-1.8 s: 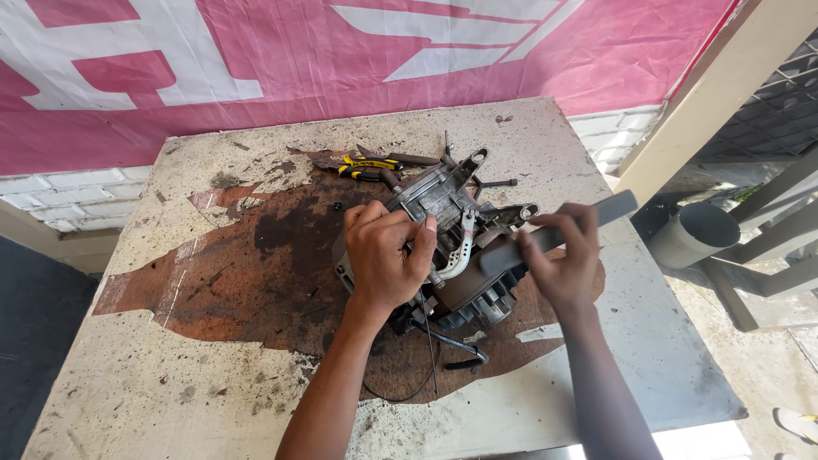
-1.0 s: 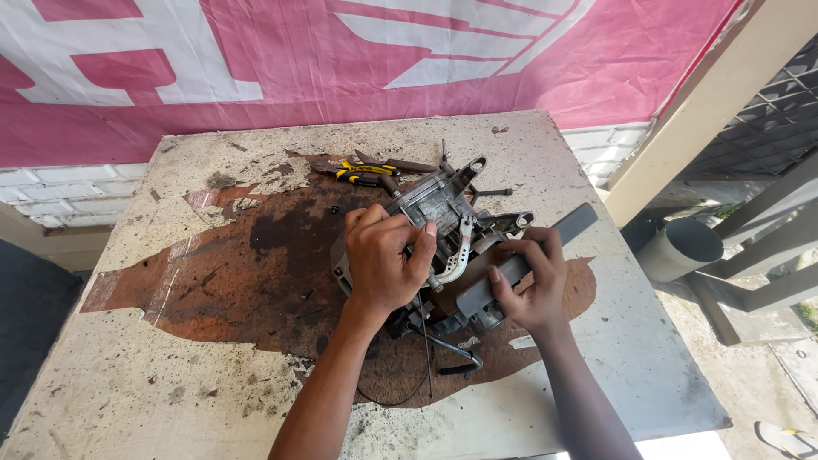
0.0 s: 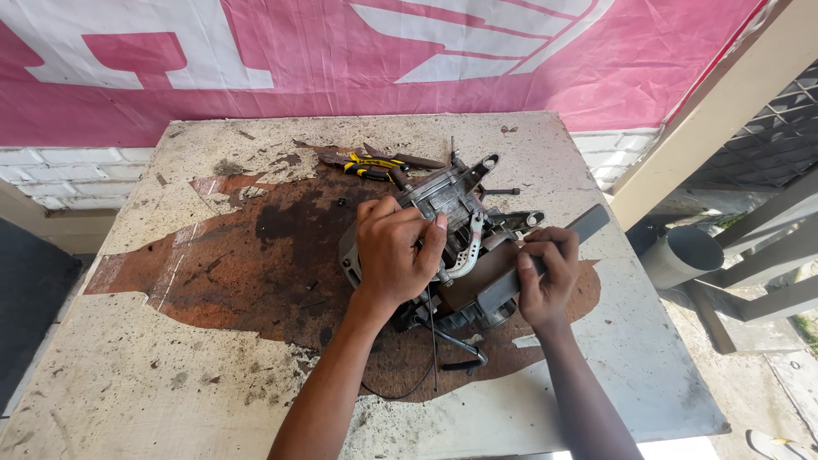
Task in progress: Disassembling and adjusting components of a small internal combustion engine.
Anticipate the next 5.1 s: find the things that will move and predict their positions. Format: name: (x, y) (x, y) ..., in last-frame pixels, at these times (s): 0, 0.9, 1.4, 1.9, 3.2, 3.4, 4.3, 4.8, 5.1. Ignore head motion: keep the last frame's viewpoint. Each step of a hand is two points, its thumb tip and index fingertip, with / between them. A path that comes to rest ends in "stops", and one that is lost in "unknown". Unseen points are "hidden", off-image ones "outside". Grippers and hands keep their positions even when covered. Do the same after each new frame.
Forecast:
flat dark gray bar: (543, 259) (544, 261) (574, 244) (591, 275) (532, 298) (531, 293) (535, 304) stops
thin metal linkage rod: (433, 342) (433, 342) (433, 342) (433, 342) (433, 342) (433, 342) (433, 342) (433, 342) (506, 384)
right hand: (522, 256)/(519, 257) (529, 259)/(527, 249) (550, 235)/(553, 231) (577, 262)/(572, 250) (528, 284)/(524, 271) (528, 280)/(526, 269) (567, 256)/(576, 233) (406, 318)/(443, 271) (447, 294)/(471, 299)

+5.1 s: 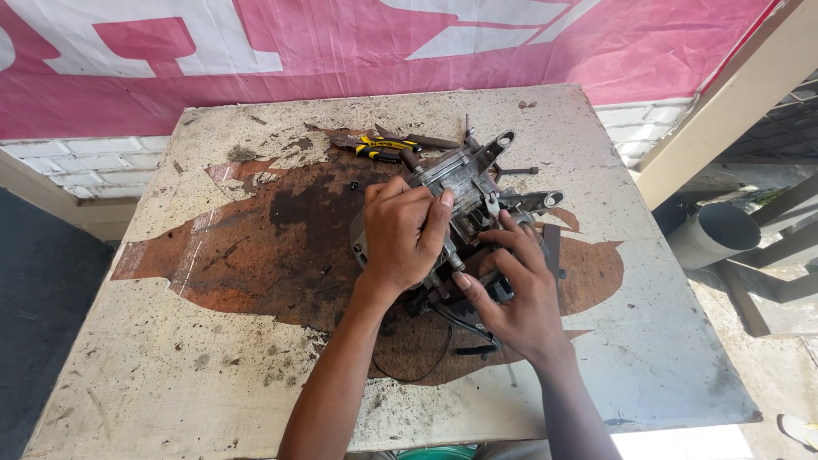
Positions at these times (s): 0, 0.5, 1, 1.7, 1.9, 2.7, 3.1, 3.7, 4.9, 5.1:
curved perforated metal lever: (495, 222) (508, 240) (507, 239) (514, 221) (519, 212) (521, 186) (522, 180) (529, 185) (515, 188) (515, 188)
thin metal linkage rod: (509, 365) (522, 351) (531, 341) (572, 315) (575, 285) (586, 198) (592, 192) (587, 197) (556, 148) (540, 158)
right hand: (453, 275)/(478, 280) (474, 288)/(550, 199) (475, 294)/(516, 204) (509, 271)/(541, 172) (521, 264)/(550, 166) (561, 218)/(550, 183) (568, 208)/(553, 175) (568, 211)/(555, 191) (539, 128)/(533, 115) (529, 142)/(521, 133)

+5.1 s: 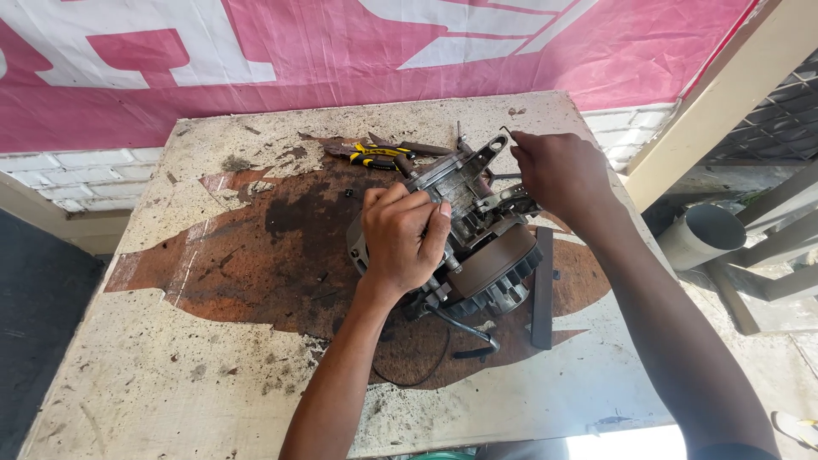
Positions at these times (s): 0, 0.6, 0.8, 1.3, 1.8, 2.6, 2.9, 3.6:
thin metal linkage rod: (533, 164) (529, 171) (527, 170) (524, 171) (525, 174) (523, 171) (525, 172) (542, 179)
right hand: (522, 149)/(514, 140) (523, 160)/(512, 147) (519, 163)/(509, 152) (520, 167)/(498, 148) (502, 157)/(497, 127) (484, 164)/(484, 138) (485, 166)/(483, 139) (604, 238)/(598, 250)

